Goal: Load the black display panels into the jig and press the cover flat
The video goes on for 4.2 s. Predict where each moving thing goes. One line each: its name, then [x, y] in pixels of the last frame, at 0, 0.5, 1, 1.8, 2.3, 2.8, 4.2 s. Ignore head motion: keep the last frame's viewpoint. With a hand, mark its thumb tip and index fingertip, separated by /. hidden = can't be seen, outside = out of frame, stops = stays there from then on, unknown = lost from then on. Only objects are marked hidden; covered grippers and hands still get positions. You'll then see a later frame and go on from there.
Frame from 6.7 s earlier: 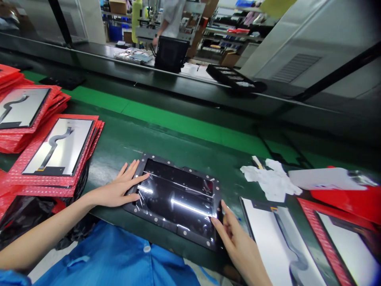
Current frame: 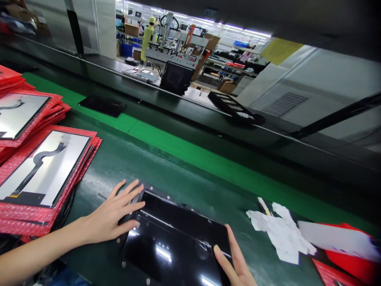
black display panel with silver back: [177, 245] [181, 254] [182, 252] [166, 243] [168, 244] [165, 244] [177, 255]
left hand: [134, 219]/[146, 201] [134, 219]/[148, 206] [132, 238]/[149, 207] [145, 217]/[153, 191] [144, 218]/[150, 190] [125, 234]/[141, 213] [133, 244]/[139, 217]
right hand: [218, 240]/[229, 224] [215, 242]/[233, 227] [213, 244]/[226, 231] [231, 252]/[214, 225] [224, 258]/[207, 233] outside/[228, 251] [197, 222]/[193, 203]

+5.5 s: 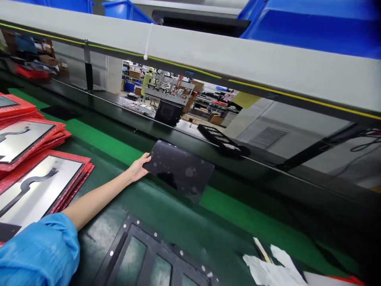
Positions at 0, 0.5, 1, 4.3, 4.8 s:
black display panel with silver back: [179, 170] [183, 171] [208, 203] [94, 172] [94, 172]
stack of display panels: [19, 140] [19, 140] [19, 140] [2, 144] outside
bunch of red bubble-wrap sheets: [42, 143] [42, 143] [42, 143] [12, 159] outside
left hand: [151, 154]/[154, 154] [154, 159]/[156, 159] [167, 187]/[170, 174] outside outside

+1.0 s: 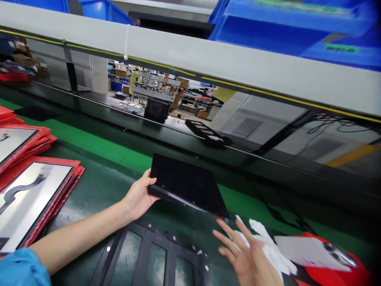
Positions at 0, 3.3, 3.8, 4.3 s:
black display panel with silver back: [186, 185] [81, 169] stops
stack of display panels: [12, 143] outside outside outside
bunch of red bubble-wrap sheets: [31, 145] outside outside outside
left hand: [157, 180]/[159, 168] outside outside outside
right hand: [252, 235]/[234, 220] [27, 196]/[36, 195] [25, 166]/[25, 173] [20, 163]/[19, 165]

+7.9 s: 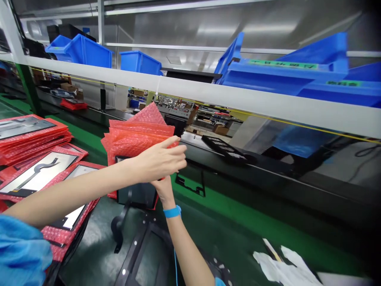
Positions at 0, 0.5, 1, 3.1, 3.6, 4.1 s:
stack of display panels: [137, 189] [138, 192] [142, 184] [146, 179] [147, 177] [141, 179]
bunch of red bubble-wrap sheets: [138, 143] [135, 150] [148, 143] hidden hidden [17, 279]
left hand: [169, 162]/[176, 165] [173, 161]/[169, 166] [175, 130]/[172, 118] unknown
right hand: [144, 175]/[149, 168] [147, 180]/[154, 163] [148, 176]/[151, 173] [151, 172]/[157, 170] stops

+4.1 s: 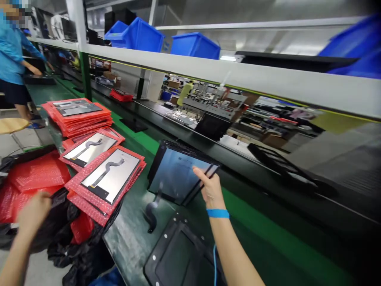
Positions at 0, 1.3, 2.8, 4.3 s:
stack of display panels: [179, 175] [158, 167] stops
left hand: [72, 168]/[75, 155] [154, 165]/[150, 161] [154, 162]/[149, 159] [155, 162]/[149, 155]
right hand: [193, 168]/[194, 166] [152, 204]/[164, 187] [181, 174]/[180, 172] [185, 181]/[182, 182]

